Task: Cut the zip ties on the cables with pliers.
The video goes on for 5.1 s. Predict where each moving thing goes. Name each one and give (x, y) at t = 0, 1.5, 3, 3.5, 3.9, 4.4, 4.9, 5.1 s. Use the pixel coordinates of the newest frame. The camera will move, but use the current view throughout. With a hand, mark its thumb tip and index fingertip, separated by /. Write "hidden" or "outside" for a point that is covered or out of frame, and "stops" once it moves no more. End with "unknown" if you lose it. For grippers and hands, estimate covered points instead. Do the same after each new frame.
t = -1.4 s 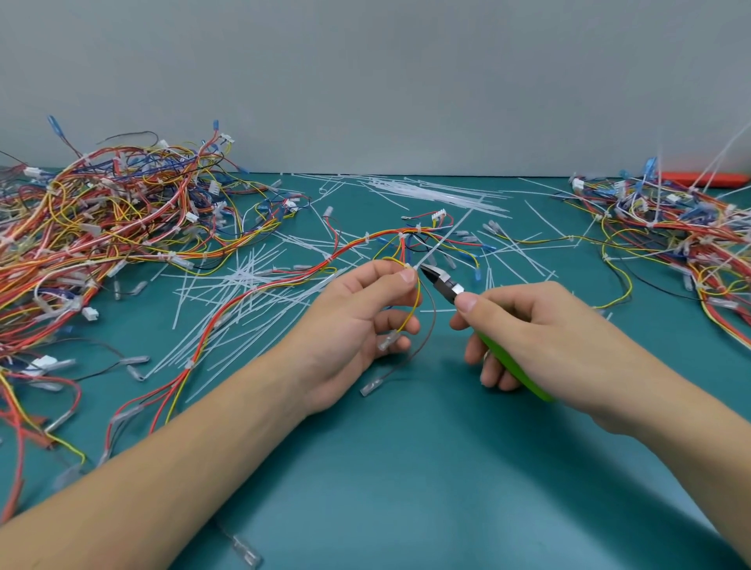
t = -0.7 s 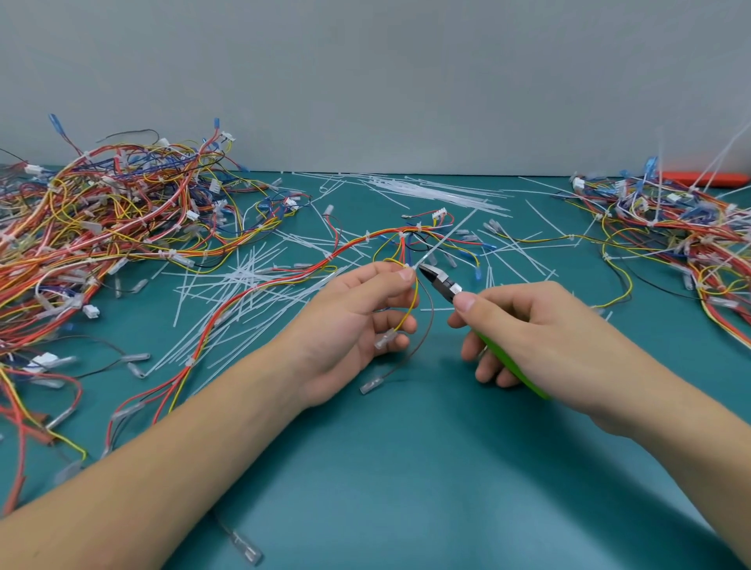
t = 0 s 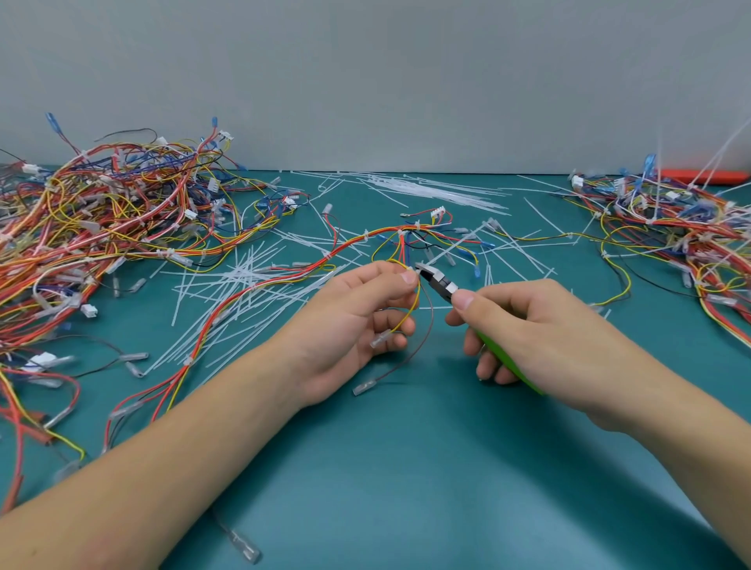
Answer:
green-handled cutting pliers: (469, 315) (450, 300) (465, 317) (451, 296) (466, 303) (453, 297) (465, 301) (466, 298)
left hand: (419, 279)/(414, 287) (424, 289)/(418, 301) (429, 292)/(421, 302) (430, 293)/(429, 301) (420, 296)/(424, 296) (424, 292)/(424, 300) (422, 287)/(426, 295) (418, 282)/(417, 290)
right hand: (456, 284)/(445, 317) (449, 303)/(470, 347) (454, 289)/(445, 326) (454, 298)/(465, 333) (451, 302)/(458, 318) (454, 298)/(462, 328) (453, 298)/(471, 323) (455, 294)/(459, 317)

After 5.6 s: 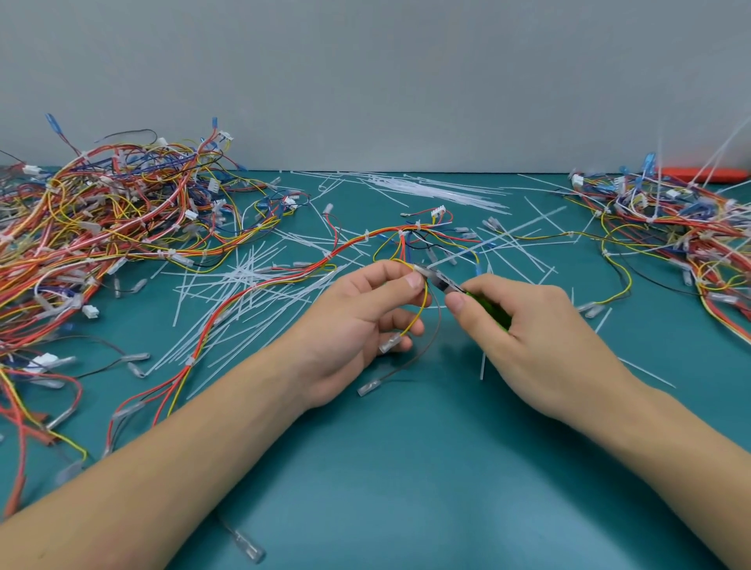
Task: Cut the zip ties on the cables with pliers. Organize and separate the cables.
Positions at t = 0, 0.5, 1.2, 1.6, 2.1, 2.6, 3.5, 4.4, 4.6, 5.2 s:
green-handled cutting pliers: (472, 297) (459, 270) (495, 281) (537, 255) (563, 291) (583, 303) stops
multicolored wire harness: (352, 242) (347, 243) (347, 242) (353, 243) (340, 194) (341, 159) (383, 234) (423, 225) (438, 213) (492, 155)
left hand: (423, 281)/(421, 290) (421, 281)/(420, 290) (423, 307)/(432, 309) (339, 272)/(339, 255) (330, 215)/(333, 202) (326, 182)/(331, 167) (386, 266)/(385, 248) (379, 265)/(390, 276) (375, 247)/(398, 281) (402, 273)/(423, 262)
right hand: (457, 291)/(464, 318) (464, 274)/(477, 320) (461, 302)/(460, 296) (507, 265)/(503, 260) (542, 301)/(561, 281) (522, 210)/(510, 256) (403, 163)/(391, 134) (468, 118)/(460, 70) (502, 102)/(498, 50) (599, 58)/(607, 1)

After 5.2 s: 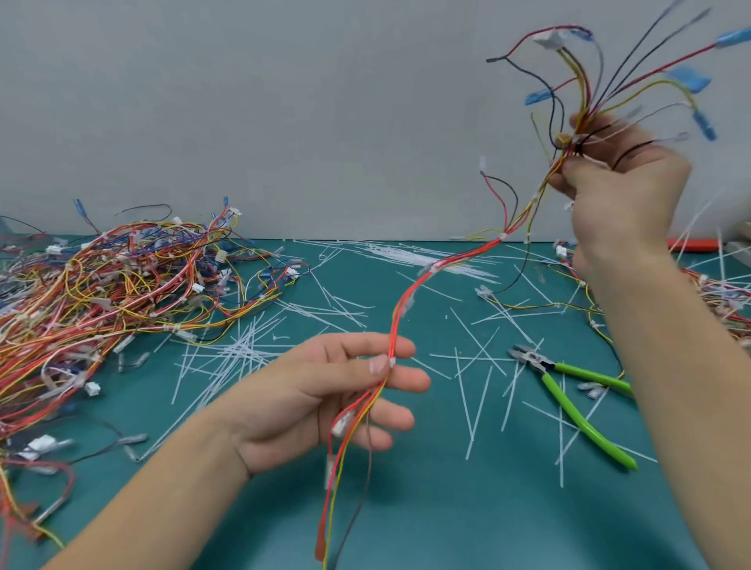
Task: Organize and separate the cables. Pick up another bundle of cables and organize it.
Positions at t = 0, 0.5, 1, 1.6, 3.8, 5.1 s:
multicolored wire harness: (475, 251) (430, 217) (438, 246) (504, 359) hidden hidden
left hand: (395, 365)/(415, 351) (362, 324)/(378, 298) (353, 348)/(371, 333) (362, 391)/(391, 394) (273, 322)/(274, 300) (325, 334)/(333, 336)
right hand: (564, 167)/(565, 127) (532, 179)/(549, 142) (528, 183)/(535, 145) (491, 221)/(478, 229) (500, 309)/(475, 308) outside

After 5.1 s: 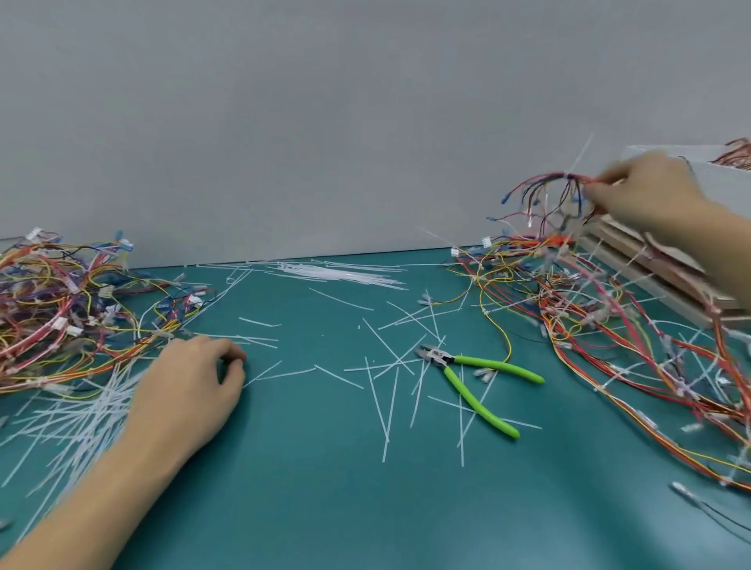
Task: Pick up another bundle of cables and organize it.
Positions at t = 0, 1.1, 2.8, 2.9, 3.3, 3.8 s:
multicolored wire harness: (575, 217) (560, 300) hidden (353, 305) (333, 379) (294, 359)
left hand: (233, 362)/(243, 363) (237, 366)/(246, 364) (279, 343)/(285, 345) (285, 341)/(318, 359) (309, 407)/(328, 371) (288, 380)/(290, 354)
right hand: (582, 181)/(591, 191) (534, 281)/(541, 280) unknown

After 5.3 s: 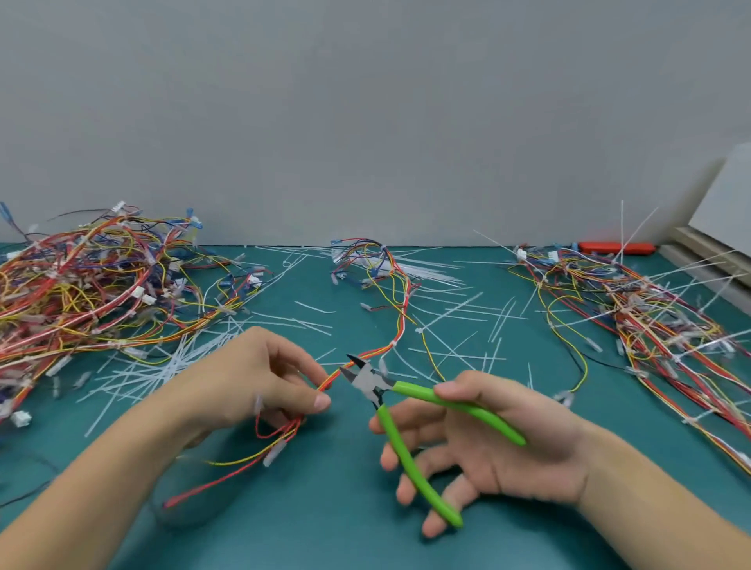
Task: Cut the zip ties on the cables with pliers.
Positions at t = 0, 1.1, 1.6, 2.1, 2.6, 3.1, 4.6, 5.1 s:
green-handled cutting pliers: (411, 411) (429, 360) (451, 347) (479, 325) (488, 322) (485, 327) (425, 379) (420, 380)
multicolored wire harness: (393, 341) (386, 361) (403, 371) (415, 360) (423, 361) (413, 354) (409, 344) (411, 345)
left hand: (333, 409)/(329, 388) (332, 328)/(345, 340) (401, 395)/(407, 364) (392, 373)/(397, 360) (394, 386)/(411, 360) (397, 366)/(405, 341) (377, 358)/(383, 344) (379, 359)/(385, 344)
right hand: (425, 396)/(369, 436) (423, 402)/(391, 367) (447, 393)/(411, 345) (488, 351)/(424, 316) (491, 327)/(436, 304) (491, 318)/(444, 300) (412, 398)/(417, 391) (410, 404)/(398, 360)

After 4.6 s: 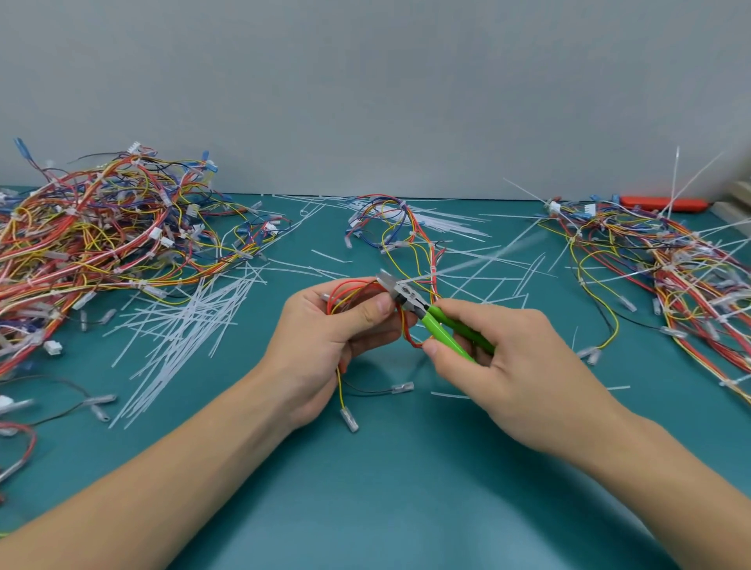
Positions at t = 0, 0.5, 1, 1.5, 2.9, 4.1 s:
right hand: (429, 343)/(435, 338) (427, 348)/(415, 306) (425, 338)/(439, 351) (423, 342)/(424, 320) (419, 340)/(420, 334) (426, 343)/(422, 319)

